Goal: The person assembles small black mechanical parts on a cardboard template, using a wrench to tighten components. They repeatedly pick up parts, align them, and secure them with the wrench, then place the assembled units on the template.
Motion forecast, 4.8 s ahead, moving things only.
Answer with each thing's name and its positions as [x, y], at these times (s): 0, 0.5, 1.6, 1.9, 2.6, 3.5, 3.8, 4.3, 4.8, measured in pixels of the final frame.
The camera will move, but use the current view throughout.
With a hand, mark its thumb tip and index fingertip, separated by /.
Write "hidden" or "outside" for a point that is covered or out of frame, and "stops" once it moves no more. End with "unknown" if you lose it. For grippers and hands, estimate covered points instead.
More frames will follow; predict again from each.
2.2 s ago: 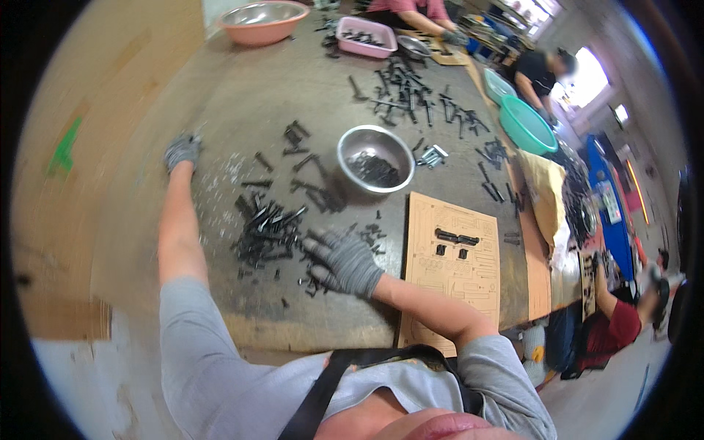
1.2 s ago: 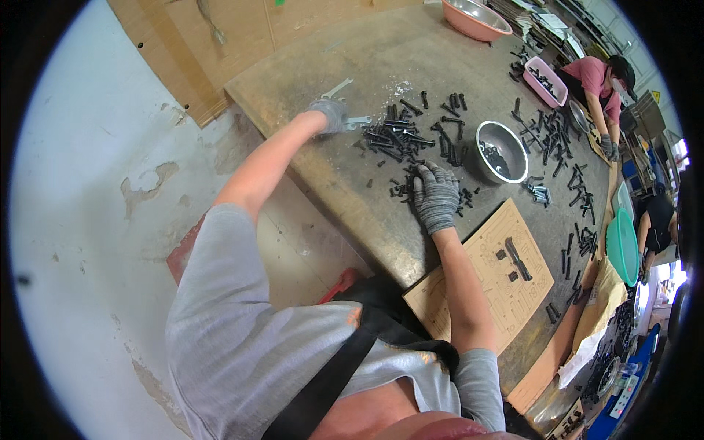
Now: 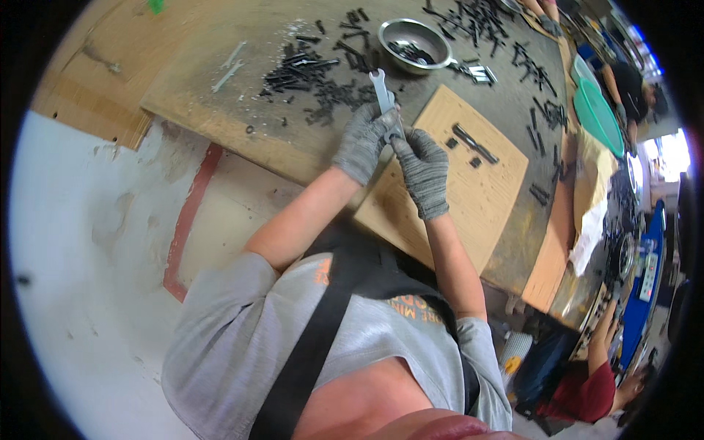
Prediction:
flat silver wrench: [385, 103] [442, 143] [449, 132] [438, 121] [441, 114] stops
flat silver wrench: [227, 76] [227, 76] [227, 76] [227, 76] [286, 59] [437, 116] stops
left hand: [390, 113]/[392, 104] [448, 154]/[451, 135] [440, 133]/[435, 145] [379, 91]/[373, 86] [274, 69]/[271, 68] [400, 127]/[396, 119] [429, 142]/[418, 120] [429, 138]/[418, 126] [414, 119]/[404, 107]
right hand: [395, 144]/[398, 133] [452, 172]/[451, 157] [462, 127]/[460, 119] [452, 105]/[449, 101] [444, 102]/[445, 91] [505, 120]/[501, 113] [462, 119]/[462, 106] [451, 111]/[449, 102] [511, 138]/[517, 128]

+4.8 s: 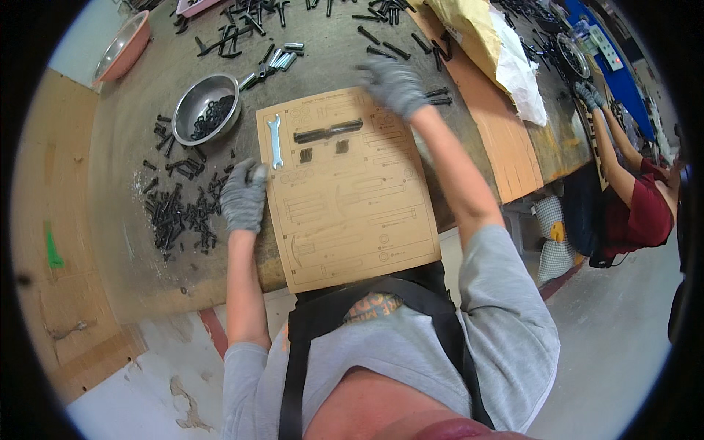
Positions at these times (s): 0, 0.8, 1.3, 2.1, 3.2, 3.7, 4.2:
medium black bolt: [437, 92] [390, 140] [381, 134] [393, 135] [383, 135] stops
medium black bolt: [440, 101] [413, 143] [394, 145] [394, 141] [384, 140] stops
left hand: [264, 167]/[251, 161] [400, 160]/[400, 156] [373, 142]/[368, 132] [375, 134]/[375, 133] [149, 213]/[146, 210] [238, 202]/[235, 194] [267, 202]/[265, 194]
right hand: [360, 80]/[358, 64] [412, 152]/[409, 153] [401, 149]/[403, 134] [403, 136]/[402, 127] [434, 122]/[436, 113] [432, 87]/[432, 82] [386, 56]/[400, 55]

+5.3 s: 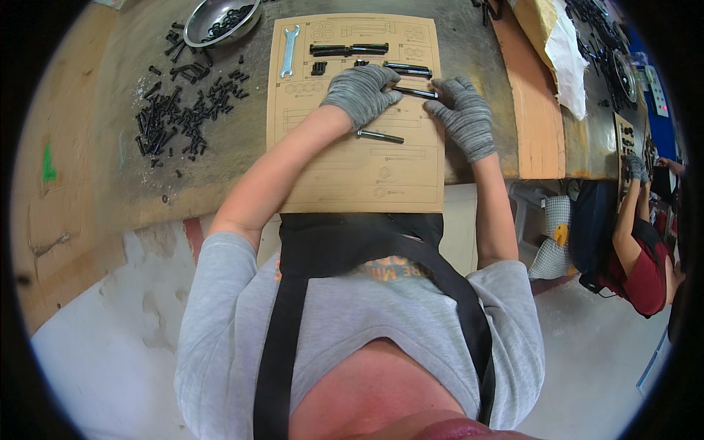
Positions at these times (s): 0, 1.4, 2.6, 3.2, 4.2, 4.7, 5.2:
long black hex bolt: [380, 136] [336, 190] [343, 193] stops
silver metal sleeve: hidden hidden hidden [381, 91] [384, 106] stops
left hand: [398, 95]/[391, 81] [298, 185]/[297, 164] outside [381, 92]/[377, 82] [269, 46]/[266, 49] [295, 38]/[294, 48] [297, 40]/[296, 49]
right hand: [430, 100]/[434, 88] [374, 183]/[372, 163] [482, 103]/[484, 93] [475, 98]/[476, 90] [493, 56]/[493, 50] outside outside

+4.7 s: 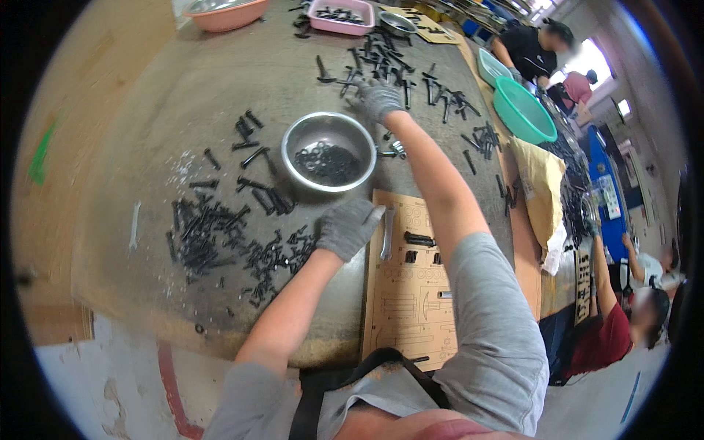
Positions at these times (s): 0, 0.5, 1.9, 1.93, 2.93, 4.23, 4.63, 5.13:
black T-shaped bolt: hidden hidden [413, 281] [412, 280] [446, 305] stops
black T-shaped bolt: hidden hidden [453, 308] [449, 308] [401, 343] [407, 340] stops
left hand: [381, 209]/[368, 213] [383, 213]/[372, 216] [424, 298]/[415, 277] [422, 298]/[413, 277] [395, 317]/[394, 301] [414, 320]/[414, 297] [336, 162]/[326, 144] [322, 144]/[312, 140]
right hand: [356, 100]/[359, 80] [353, 104]/[364, 94] [461, 298]/[460, 289] [461, 299]/[459, 291] [426, 328]/[425, 318] [459, 300]/[461, 290] [489, 279]/[488, 273] [487, 280]/[486, 277]

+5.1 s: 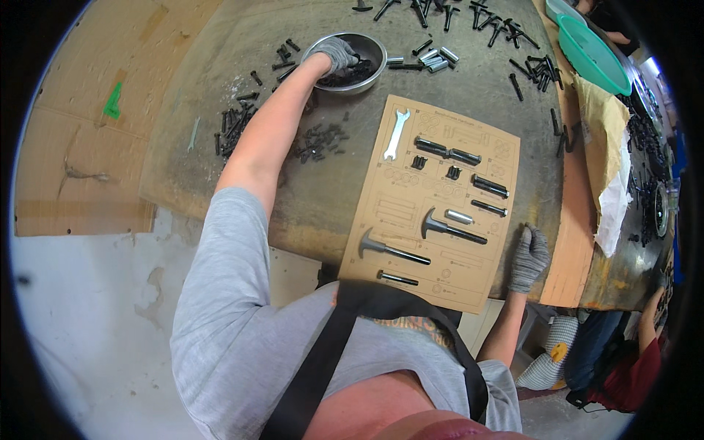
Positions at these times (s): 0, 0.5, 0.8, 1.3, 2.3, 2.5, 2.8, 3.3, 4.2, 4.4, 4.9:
small black washers: hidden [423, 96] [435, 121] [430, 123] [433, 122] [433, 122] [433, 122] [433, 122] [428, 120] [428, 121] [439, 131]
left hand: [358, 62]/[352, 60] [419, 97]/[408, 96] [428, 119]/[423, 111] [426, 122]/[433, 102] [422, 110]/[424, 100] [425, 122]/[423, 112] [413, 108]/[407, 103] [387, 103]/[385, 96] [363, 74]/[362, 69] [366, 67]/[362, 62] [424, 104]/[427, 98]
right hand: [527, 230]/[528, 226] [539, 216]/[538, 212] [518, 167]/[518, 159] [446, 124]/[444, 117] [462, 119]/[465, 122] [483, 130]/[487, 133] [510, 135]/[508, 130] [507, 89]/[504, 81] [440, 126]/[436, 122] [437, 133]/[436, 129] [455, 135]/[448, 130]

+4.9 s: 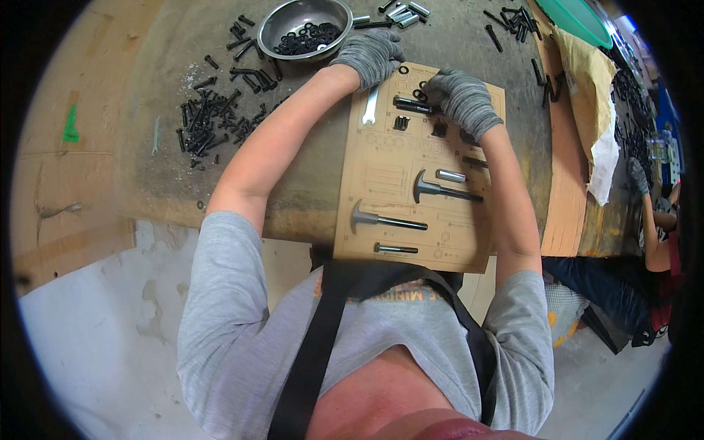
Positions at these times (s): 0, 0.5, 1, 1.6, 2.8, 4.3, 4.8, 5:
printed cardboard template: [422, 167] [422, 167] [422, 167] [422, 167] [426, 170] [535, 206] [554, 219] [554, 219]
small black washers: [417, 88] [421, 90] [406, 79] [407, 79] [529, 175] stops
left hand: [397, 61]/[399, 55] [413, 89]/[406, 66] [399, 82]/[399, 69] [400, 80]/[399, 73] [333, 157]/[331, 154] [524, 246]/[519, 249] [439, 171]/[440, 170] [246, 127]/[241, 125]
right hand: [434, 91]/[426, 87] [430, 93]/[427, 85] [414, 84]/[414, 78] [411, 80]/[413, 77] [477, 266]/[478, 255] [589, 238]/[591, 232] [529, 150]/[529, 137] [369, 114]/[364, 101]

